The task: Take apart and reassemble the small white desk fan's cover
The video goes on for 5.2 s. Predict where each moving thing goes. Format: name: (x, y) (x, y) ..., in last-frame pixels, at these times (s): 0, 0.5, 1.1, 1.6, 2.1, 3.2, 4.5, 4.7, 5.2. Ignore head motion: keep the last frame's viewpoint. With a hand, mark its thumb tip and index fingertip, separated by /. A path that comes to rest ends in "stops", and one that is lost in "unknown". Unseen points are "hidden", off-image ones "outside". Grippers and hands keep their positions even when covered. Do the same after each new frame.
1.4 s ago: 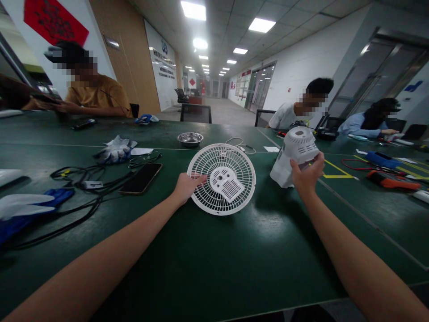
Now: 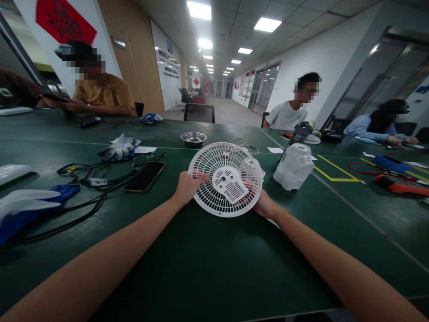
white round fan grille with motor: (225, 180) (232, 176) (219, 194) (219, 195) (220, 196) (219, 207) (217, 211) (217, 211) (221, 200)
white vented motor cover: (251, 170) (251, 170) (251, 170) (251, 172) (245, 167) (231, 181) stops
left hand: (209, 176)/(207, 176) (198, 164)/(206, 173) (205, 175)/(209, 176) (205, 174)/(208, 176) (204, 172)/(206, 168) (225, 195)/(224, 174) (224, 198)/(224, 179) (224, 197)/(224, 179) (219, 188)/(223, 167)
right hand: (242, 182)/(237, 183) (250, 180)/(255, 168) (245, 186)/(250, 170) (253, 181)/(262, 168) (258, 172)/(258, 170) (238, 196)/(243, 170) (233, 198)/(240, 170) (233, 198)/(239, 170) (236, 197)/(244, 167)

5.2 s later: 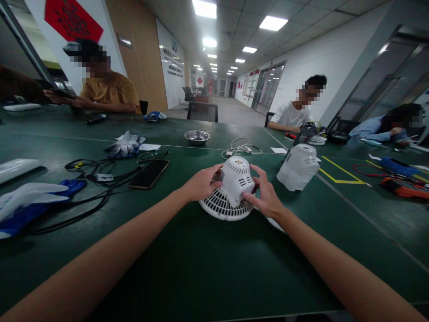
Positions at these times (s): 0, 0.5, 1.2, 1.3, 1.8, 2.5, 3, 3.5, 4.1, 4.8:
white round fan grille with motor: (225, 199) (230, 207) (231, 209) (231, 209) (227, 193) (230, 186) (236, 182) stops
white vented motor cover: (237, 179) (236, 185) (237, 186) (236, 186) (239, 176) (250, 169) (252, 180) (271, 168) (275, 175) (275, 175)
stack of white motor covers: (298, 167) (298, 167) (298, 167) (298, 167) (298, 167) (298, 167) (298, 167) (298, 167) (304, 166) (308, 150)
left hand: (224, 186)/(228, 166) (229, 208)/(230, 159) (229, 209)/(234, 170) (229, 209)/(234, 170) (212, 173)/(211, 159) (202, 166)/(207, 159) (216, 180)/(216, 182) stops
right hand: (241, 196)/(249, 166) (242, 207)/(248, 168) (243, 210)/(245, 173) (243, 210)/(245, 174) (259, 187)/(258, 162) (249, 185)/(265, 159) (256, 179)/(242, 184) (267, 174)/(277, 161) (297, 169)/(321, 156) (290, 162)/(313, 158)

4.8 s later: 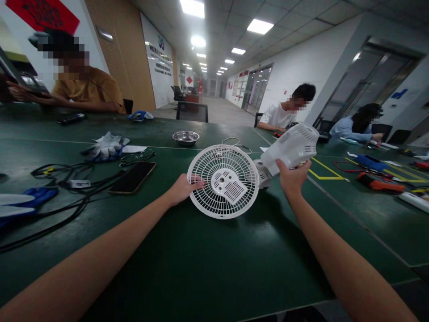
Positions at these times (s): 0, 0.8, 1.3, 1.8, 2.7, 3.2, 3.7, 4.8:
white round fan grille with motor: (223, 182) (223, 181) (223, 181) (223, 181) (223, 182) (224, 182) (224, 181) (211, 195)
white vented motor cover: (263, 175) (278, 175) (279, 177) (279, 177) (279, 177) hidden hidden hidden
white vented motor cover: hidden (298, 150) (300, 151) (300, 153) (291, 146) (246, 170) stops
stack of white motor covers: (291, 149) (288, 162) (288, 165) stops
left hand: (205, 182)/(205, 185) (205, 183)/(205, 184) (205, 183)/(205, 185) (205, 183)/(205, 185) (205, 183)/(205, 185) (205, 182)/(205, 185) (205, 182)/(205, 184) (193, 171)/(201, 175)
right hand: (277, 161)/(298, 157) (283, 167)/(304, 162) (291, 162)/(309, 156) (291, 162)/(312, 155) (283, 162)/(304, 151) (246, 177)/(255, 169) (252, 173)/(256, 162) (229, 195)/(235, 172)

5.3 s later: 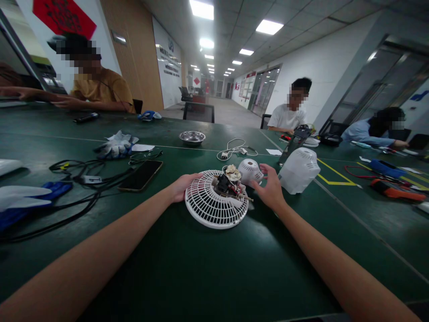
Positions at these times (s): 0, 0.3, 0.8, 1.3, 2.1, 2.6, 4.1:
white round fan grille with motor: (217, 198) (217, 197) (217, 197) (218, 205) (214, 213) (214, 213) (221, 207)
white vented motor cover: (249, 172) (249, 173) (246, 167) (231, 181) (230, 184) stops
left hand: (204, 176)/(209, 177) (204, 176)/(210, 177) (204, 173)/(203, 167) (219, 189)/(222, 172) (219, 200)/(222, 183) (219, 201)/(222, 181) (230, 208)/(226, 164)
right hand: (252, 181)/(259, 165) (250, 184)/(257, 166) (259, 172)/(257, 167) (238, 195)/(244, 170) (234, 199)/(239, 170) (233, 200)/(239, 173) (235, 200)/(239, 170)

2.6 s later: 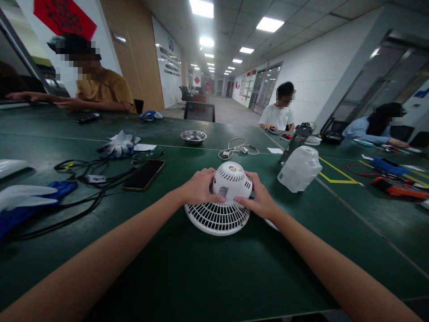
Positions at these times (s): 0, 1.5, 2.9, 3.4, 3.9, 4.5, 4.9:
white round fan grille with motor: (217, 211) (223, 205) (221, 197) (236, 180) (232, 184) (223, 179) (223, 178)
white vented motor cover: (232, 182) (234, 184) (236, 178) (242, 176) (256, 175) (269, 175) (270, 175)
left hand: (222, 199)/(225, 180) (232, 206)/(228, 163) (200, 168)/(203, 171) (210, 170)/(211, 167) (215, 178)/(213, 178) (209, 176)/(207, 175) (208, 176)/(207, 175)
right hand: (236, 199)/(241, 172) (238, 198)/(242, 169) (236, 200)/(248, 163) (257, 175)/(243, 173) unknown

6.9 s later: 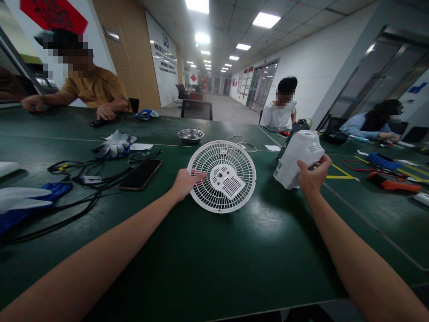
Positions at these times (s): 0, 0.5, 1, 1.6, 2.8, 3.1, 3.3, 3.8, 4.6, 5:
white round fan grille with motor: (222, 177) (221, 177) (223, 177) (224, 176) (215, 193) (216, 192) (215, 195) (217, 199) (214, 207) (215, 207)
white vented motor cover: (308, 148) (267, 151) (252, 168) (248, 167) (251, 166) (249, 165) (232, 169) (228, 175) stops
left hand: (206, 175)/(204, 172) (206, 174)/(204, 173) (206, 174)/(204, 173) (206, 169)/(204, 172) (201, 172)/(206, 173) (201, 172)/(205, 173) (202, 171)/(204, 172) (214, 179)/(218, 163) (218, 193)/(220, 177) (220, 193)/(220, 177)
right hand: (298, 161)/(320, 153) (267, 168)/(283, 157) (252, 178)/(263, 166) (242, 178)/(233, 178) (251, 175)/(261, 160) (260, 166)/(260, 163) (239, 183)/(251, 161) (233, 189)/(240, 163) (232, 195)/(237, 167) (232, 194)/(237, 166)

